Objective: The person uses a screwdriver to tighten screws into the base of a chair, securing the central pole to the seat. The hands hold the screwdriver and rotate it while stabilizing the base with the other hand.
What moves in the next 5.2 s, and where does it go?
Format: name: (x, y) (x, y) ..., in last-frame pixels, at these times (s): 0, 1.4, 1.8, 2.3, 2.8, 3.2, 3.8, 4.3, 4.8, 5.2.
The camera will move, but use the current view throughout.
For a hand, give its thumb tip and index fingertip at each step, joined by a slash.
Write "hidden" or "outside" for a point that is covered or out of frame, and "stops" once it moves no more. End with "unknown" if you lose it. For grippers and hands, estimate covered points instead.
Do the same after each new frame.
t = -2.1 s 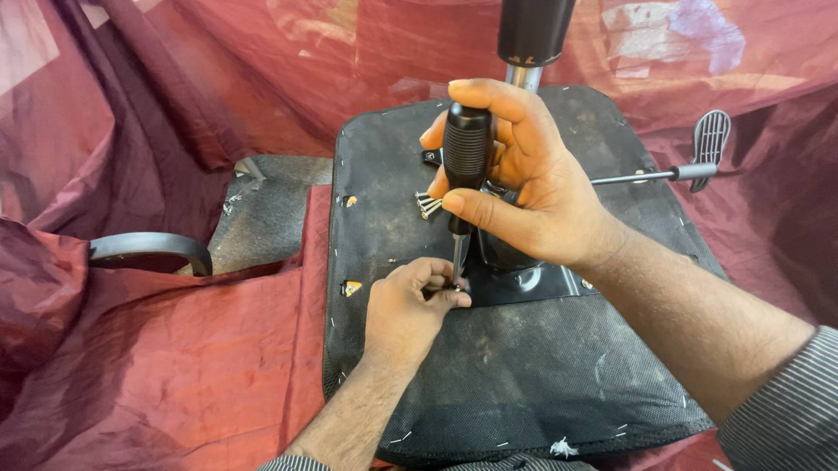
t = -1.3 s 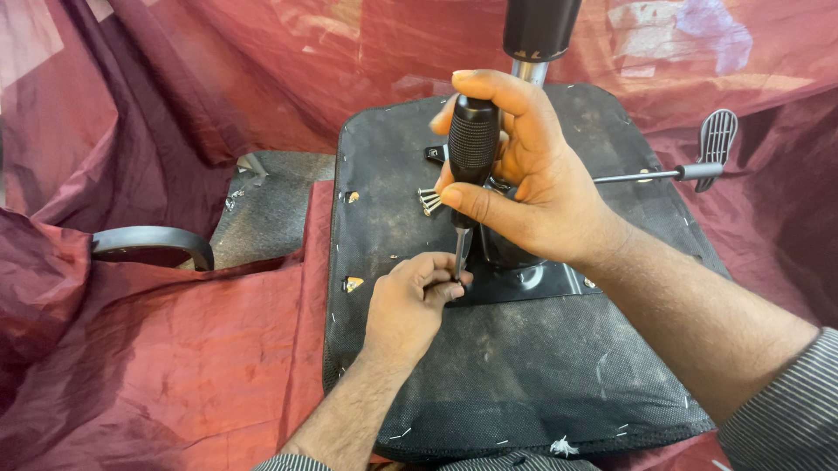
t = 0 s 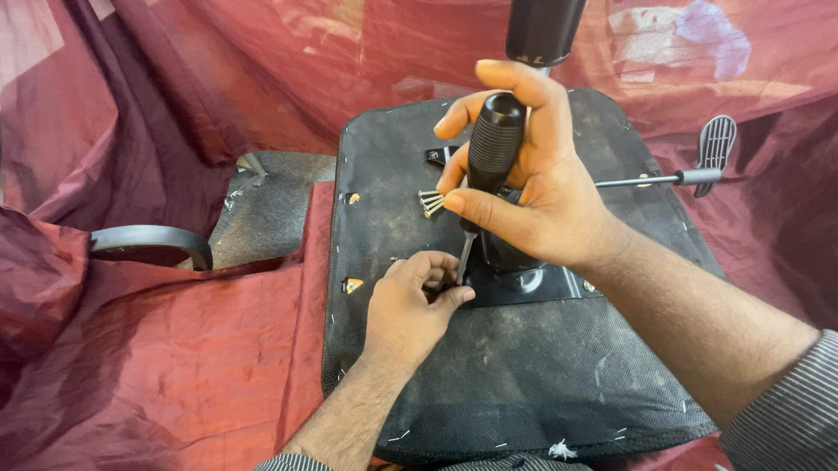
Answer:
black-handled screwdriver: (486, 181) (473, 175) (459, 182) (467, 177) (467, 178) (458, 184) (456, 180) (459, 185) (448, 196) (452, 191)
left hand: (470, 294)/(454, 274) (462, 296)/(462, 272) (469, 296)/(455, 277) (466, 297)/(465, 255) (471, 300)/(452, 266) (465, 299)/(471, 263) (465, 297)/(458, 274) (466, 298)/(453, 280) (469, 304)/(446, 285) (456, 300)/(461, 263)
right hand: (454, 204)/(489, 80) (452, 200)/(474, 69) (448, 214)/(464, 96) (449, 202)/(471, 91) (448, 205)/(470, 85) (448, 212)/(460, 91) (445, 199)/(456, 93) (450, 212)/(466, 106) (448, 216)/(453, 110) (454, 210)/(462, 114)

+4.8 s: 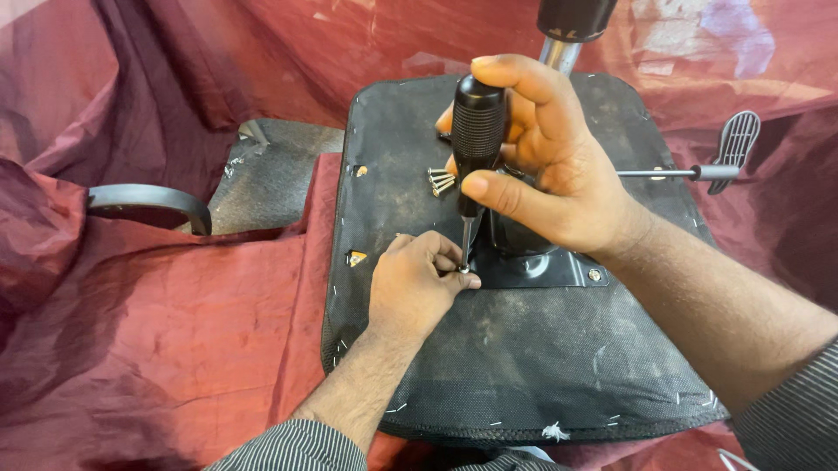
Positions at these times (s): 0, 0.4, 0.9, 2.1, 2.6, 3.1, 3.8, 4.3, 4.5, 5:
black-handled screwdriver: (474, 165) (477, 161) (482, 157) (486, 153) (476, 153) (481, 149) (476, 162) stops
left hand: (477, 283)/(455, 262) (464, 279)/(472, 241) (473, 280)/(463, 261) (456, 272)/(462, 258) (467, 280)/(456, 260) (459, 273)/(466, 260) (467, 271)/(464, 261) (487, 283)/(445, 269) (487, 288)/(450, 262) (462, 283)/(465, 264)
right hand: (471, 187)/(489, 71) (476, 181)/(495, 78) (468, 188)/(498, 52) (469, 177)/(503, 55) (463, 190)/(498, 66) (477, 171)/(503, 52) (473, 191)/(499, 75) (489, 170)/(507, 66) (485, 177)/(507, 69) (477, 181)/(507, 60)

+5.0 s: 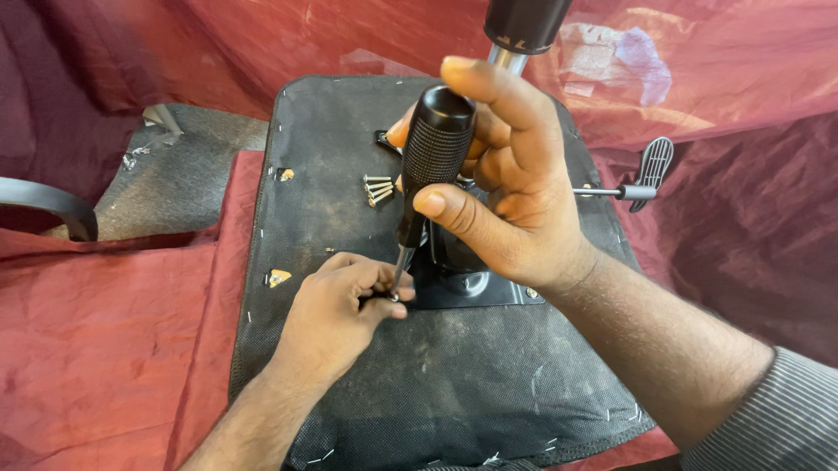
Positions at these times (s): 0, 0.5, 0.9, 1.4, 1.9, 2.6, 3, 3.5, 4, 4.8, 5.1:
black-handled screwdriver: (424, 182) (423, 183) (423, 177) (424, 177) (428, 172) (449, 178) (450, 183) (452, 176) (450, 180) (445, 180) (442, 179)
left hand: (403, 307)/(407, 286) (427, 309)/(400, 267) (401, 292)/(402, 270) (411, 311)/(406, 267) (405, 289)/(401, 265) (400, 292)/(407, 273) (422, 307)/(404, 264) (397, 290)/(408, 267) (420, 307)/(403, 260) (418, 303)/(399, 263) (399, 295)/(408, 264)
right hand: (425, 206)/(462, 74) (402, 224)/(449, 77) (401, 214)/(451, 64) (397, 215)/(448, 63) (398, 219)/(449, 53) (408, 203)/(468, 54) (411, 203)/(474, 49) (411, 196)/(480, 44) (409, 206)/(469, 51) (405, 212)/(463, 52) (406, 213)/(448, 46)

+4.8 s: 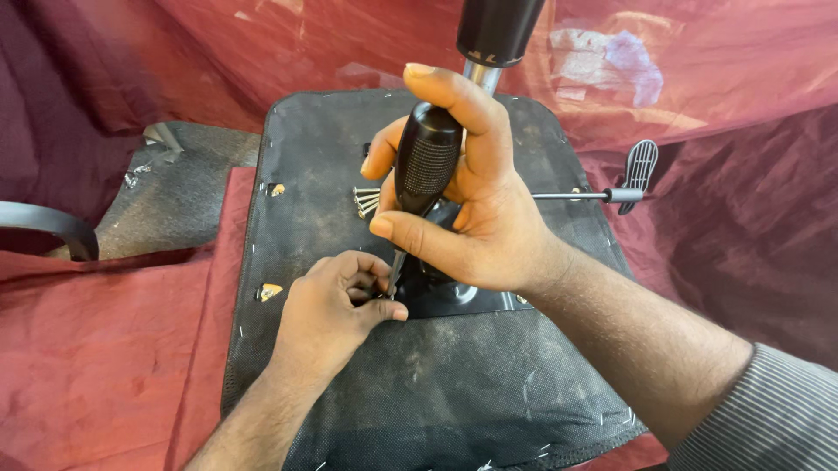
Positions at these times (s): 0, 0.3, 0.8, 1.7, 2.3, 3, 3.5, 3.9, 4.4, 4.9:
left hand: (408, 312)/(389, 273) (389, 305)/(397, 274) (399, 315)/(390, 277) (410, 312)/(394, 267) (386, 300)/(406, 266) (410, 316)/(392, 269) (395, 309)/(396, 271) (408, 314)/(404, 262) (410, 313)/(385, 285) (385, 300)/(396, 269)
right hand: (383, 225)/(426, 73) (384, 226)/(414, 68) (383, 234)/(422, 69) (387, 236)/(415, 75) (386, 230)/(420, 66) (385, 230)/(429, 74) (392, 221)/(441, 62) (391, 222)/(440, 70) (389, 215)/(441, 62) (381, 225)/(426, 61)

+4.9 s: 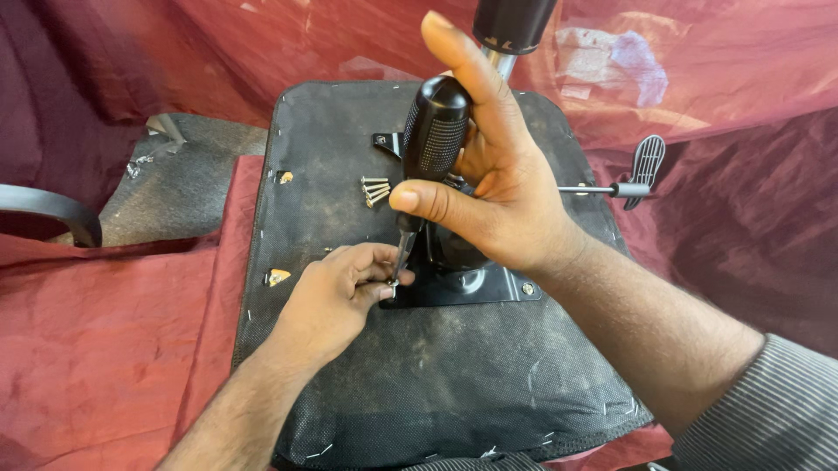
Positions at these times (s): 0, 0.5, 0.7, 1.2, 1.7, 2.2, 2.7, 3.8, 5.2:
black-handled screwdriver: (424, 171) (407, 173) (405, 174) (408, 177) (405, 174) (402, 172) (421, 169) (417, 176) (412, 176)
left hand: (392, 287)/(403, 256) (394, 293)/(406, 274) (400, 291)/(409, 280) (400, 293)/(410, 276) (404, 293)/(410, 276) (404, 293)/(408, 273) (407, 293)/(410, 270) (414, 298)/(404, 280) (420, 307)/(403, 278)
right hand: (395, 205)/(445, 40) (390, 214)/(419, 86) (391, 212)/(417, 82) (397, 223)/(432, 84) (404, 199)/(426, 72) (408, 187)/(421, 68) (404, 200)/(439, 78) (402, 219)/(431, 82) (427, 209)/(437, 87)

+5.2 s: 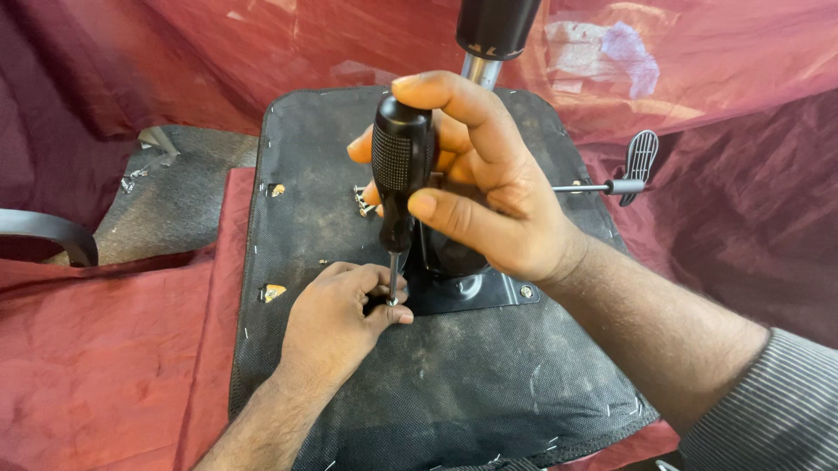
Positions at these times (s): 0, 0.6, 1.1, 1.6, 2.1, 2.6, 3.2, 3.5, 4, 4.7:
black-handled screwdriver: (399, 191) (397, 201) (399, 195) (404, 195) (401, 199) (564, 136) (617, 241) (605, 252) (603, 252) (626, 206)
silver screw: (392, 302) (393, 302) (393, 300) (393, 304) (394, 301) (393, 297) (372, 280) (346, 214) (378, 227) (383, 223)
left hand: (416, 317)/(399, 288) (415, 318)/(398, 289) (412, 317)/(398, 287) (410, 318)/(397, 290) (413, 311)/(398, 298) (417, 312)/(387, 295) (417, 285)/(382, 284) (365, 211)/(359, 202) (394, 243)/(373, 224) (531, 294)/(528, 267)
right hand: (417, 224)/(421, 101) (398, 259)/(412, 115) (415, 220)/(411, 97) (412, 211)/(425, 98) (405, 232)/(416, 103) (625, 127)/(698, 31) (667, 225)/(692, 198) (645, 237)/(666, 210) (642, 237)/(667, 204) (636, 219)/(719, 129)

